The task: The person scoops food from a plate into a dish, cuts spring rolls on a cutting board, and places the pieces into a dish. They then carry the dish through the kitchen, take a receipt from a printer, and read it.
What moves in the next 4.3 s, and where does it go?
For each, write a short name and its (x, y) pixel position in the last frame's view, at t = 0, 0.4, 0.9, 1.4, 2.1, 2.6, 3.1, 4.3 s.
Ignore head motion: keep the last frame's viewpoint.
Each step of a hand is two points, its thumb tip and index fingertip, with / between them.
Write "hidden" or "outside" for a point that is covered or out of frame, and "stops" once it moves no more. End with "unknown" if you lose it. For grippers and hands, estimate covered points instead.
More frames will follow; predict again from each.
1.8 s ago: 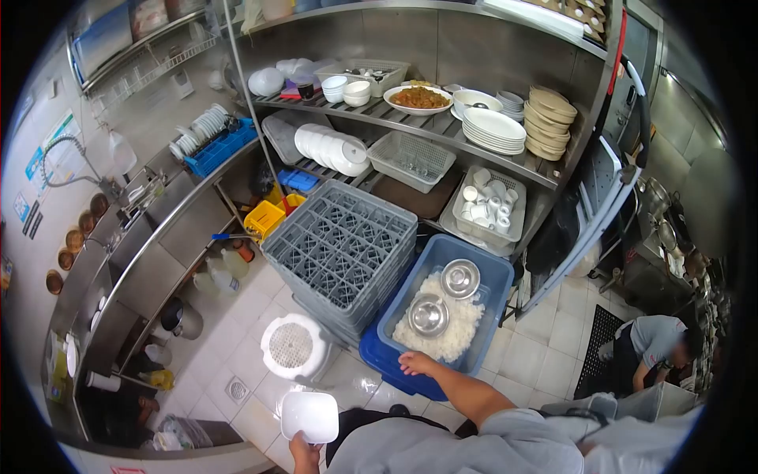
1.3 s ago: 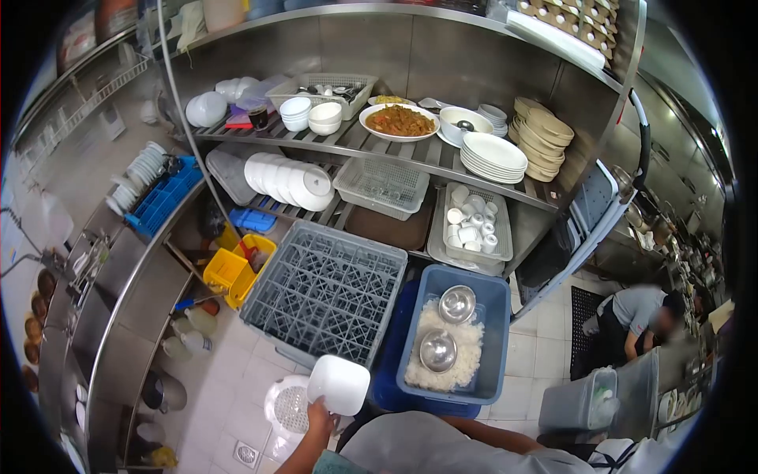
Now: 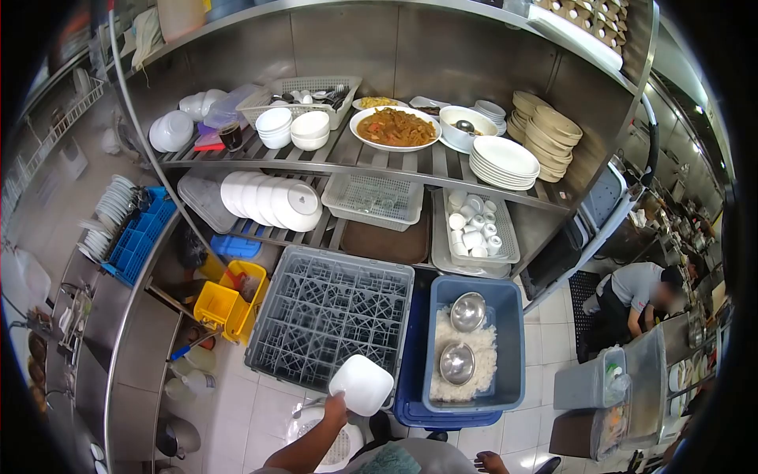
white square dish: (361, 385) (370, 395) (316, 428) (379, 411) (398, 399) (316, 369) (278, 339) (304, 349)
left hand: (343, 391)/(344, 388) (355, 406)/(349, 396) (308, 443)/(303, 438) (366, 423)/(361, 418) (381, 408)/(378, 402) (298, 377)/(300, 369) (260, 346)/(264, 341) (289, 361)/(291, 356)
right hand: (479, 454)/(476, 453) (476, 454)/(474, 454) (486, 424)/(485, 426) (497, 421)/(493, 422) (490, 445)/(487, 446) (448, 424)/(445, 426) (422, 409)/(423, 409) (455, 256)/(451, 253)

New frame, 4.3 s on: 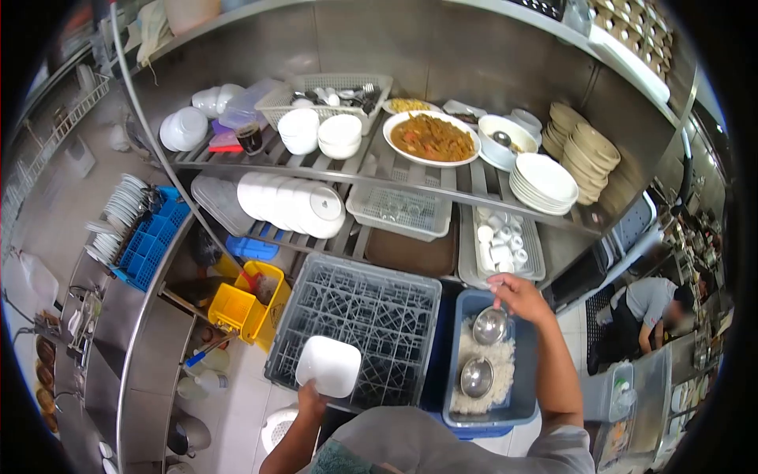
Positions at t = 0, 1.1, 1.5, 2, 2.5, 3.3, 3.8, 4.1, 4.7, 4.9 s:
white square dish: (328, 366) (316, 330) (315, 321) (316, 319) (312, 321) stops
left hand: (313, 379)/(314, 372) (306, 335)/(304, 323) (305, 321)/(302, 309) (305, 318)/(303, 307) (304, 316)/(302, 306) (304, 314)/(301, 305) (303, 317)/(301, 307) stops
right hand: (496, 289)/(491, 284) (343, 100)/(348, 97) (342, 112)/(348, 105) (338, 113)/(343, 104) (370, 88)/(373, 86) (351, 116)/(361, 101) (364, 95)/(369, 90) (372, 98)/(373, 95) (356, 91)/(357, 89) (354, 95)/(361, 93)

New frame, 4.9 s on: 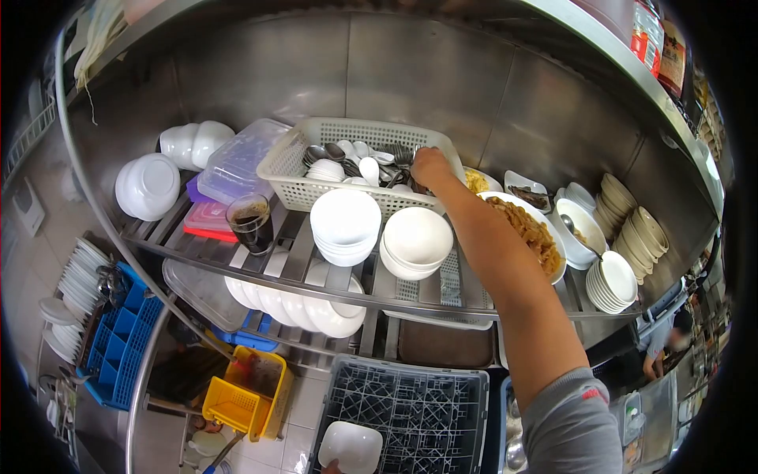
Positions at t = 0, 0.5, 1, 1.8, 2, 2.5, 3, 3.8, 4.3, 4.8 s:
white square dish: (351, 448) (346, 450) (344, 449) (390, 455) (393, 459) (388, 462) (394, 452) (431, 427) (497, 360) (508, 356)
white soup spoon: (370, 172) (365, 170) (406, 114) (566, 242) (592, 273) (577, 268) (566, 266) (559, 254) (576, 242) (575, 350)
left hand: (345, 448)/(338, 438) (343, 455)/(336, 445) (344, 469)/(336, 460) (374, 466)/(373, 455) (375, 470)/(375, 460) outside/(370, 464) (375, 464)/(374, 453) (408, 436)/(416, 426) (471, 363)/(474, 354) (479, 352)/(486, 345)
right hand: (410, 163)/(416, 160) (370, 188)/(377, 177) (407, 141)/(416, 144) (601, 251)/(600, 249) (589, 256)/(588, 252) (576, 245)/(575, 250) (559, 254)/(555, 251) (556, 249)/(551, 246) (577, 236)/(570, 236) (569, 330)/(565, 322)

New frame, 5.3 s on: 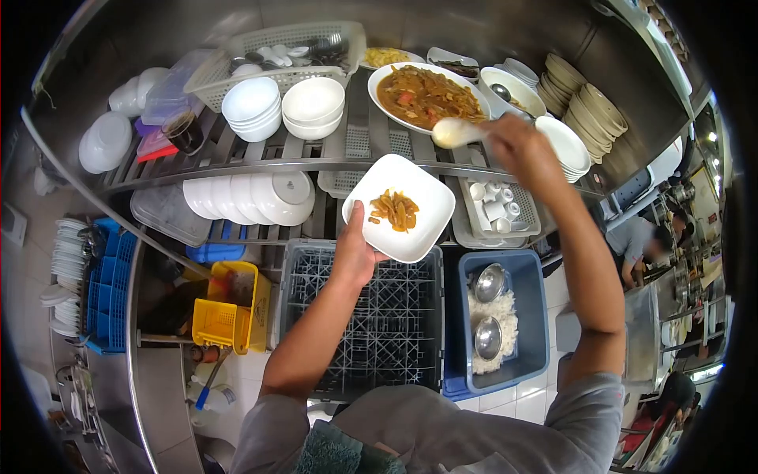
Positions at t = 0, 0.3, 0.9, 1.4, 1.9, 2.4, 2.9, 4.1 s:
white square dish: (399, 209) (388, 224) (335, 308) (327, 313) (332, 314) (336, 311) (340, 304) (394, 193)
white soup spoon: (458, 133) (492, 90) (468, 93) (457, 91) (447, 85) (439, 89) (438, 93) (406, 166)
left hand: (357, 203)/(376, 201) (344, 222)/(365, 218) (298, 307)/(320, 297) (293, 315)/(314, 305) (298, 316)/(317, 306) (301, 313)/(322, 308) (305, 304)/(325, 298) (352, 187)/(375, 186)
right hand: (495, 143)/(484, 127) (514, 89)/(512, 85) (482, 91)/(484, 91) (471, 80)/(473, 87) (456, 84)/(455, 82) (450, 87)/(447, 88) (447, 89)/(445, 91) (444, 165)/(431, 155)

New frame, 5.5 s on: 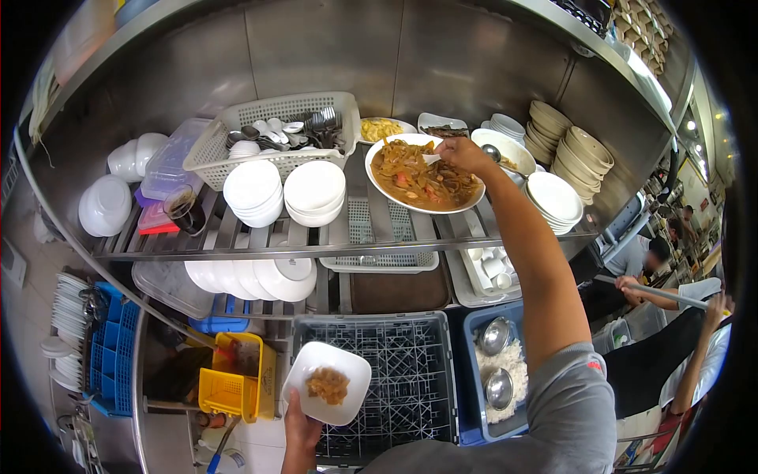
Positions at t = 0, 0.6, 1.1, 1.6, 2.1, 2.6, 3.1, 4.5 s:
white square dish: (327, 384) (344, 376) (360, 344) (403, 264) (412, 255) (394, 262) (383, 276) (391, 272)
white soup spoon: (432, 158) (434, 165) (431, 167) (452, 155) (431, 235) (426, 137) (400, 147) (423, 169)
left hand: (291, 389)/(308, 376) (306, 379)/(326, 367) (317, 345)/(339, 331) (363, 261)/(381, 257) (373, 251)/(393, 248) (352, 261)/(373, 255) (338, 276)/(360, 269) (347, 272)/(370, 265)
right hand: (442, 152)/(438, 151) (444, 159)/(442, 161) (441, 163)/(437, 164) (471, 154)/(464, 154) (462, 228)/(451, 221) (447, 144)/(440, 129) (424, 148)/(418, 144) (428, 167)/(425, 169)

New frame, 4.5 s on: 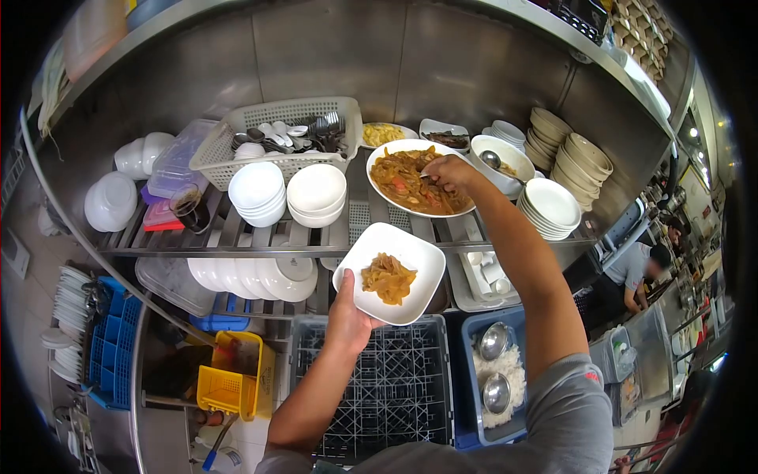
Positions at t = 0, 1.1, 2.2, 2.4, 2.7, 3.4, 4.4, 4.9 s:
white square dish: (390, 274) (400, 263) (400, 258) (400, 258) (398, 259) (395, 261) (406, 256) (407, 255)
white soup spoon: (424, 174) (431, 158) (439, 183) (434, 181) (425, 179) (418, 176) (422, 222) (473, 163)
left hand: (347, 272)/(370, 266) (361, 260)/(382, 257) (362, 255)/(377, 253) (362, 255)/(378, 252) (360, 256)/(377, 253) (356, 258)/(374, 254) (366, 253)/(387, 251) (367, 251)/(388, 249)
right hand: (428, 172)/(426, 174) (462, 155)/(456, 158) (454, 178)/(455, 176) (447, 176)/(448, 175) (439, 174)/(439, 174) (428, 171)/(427, 173) (458, 224)/(449, 215) (487, 160)/(485, 157)

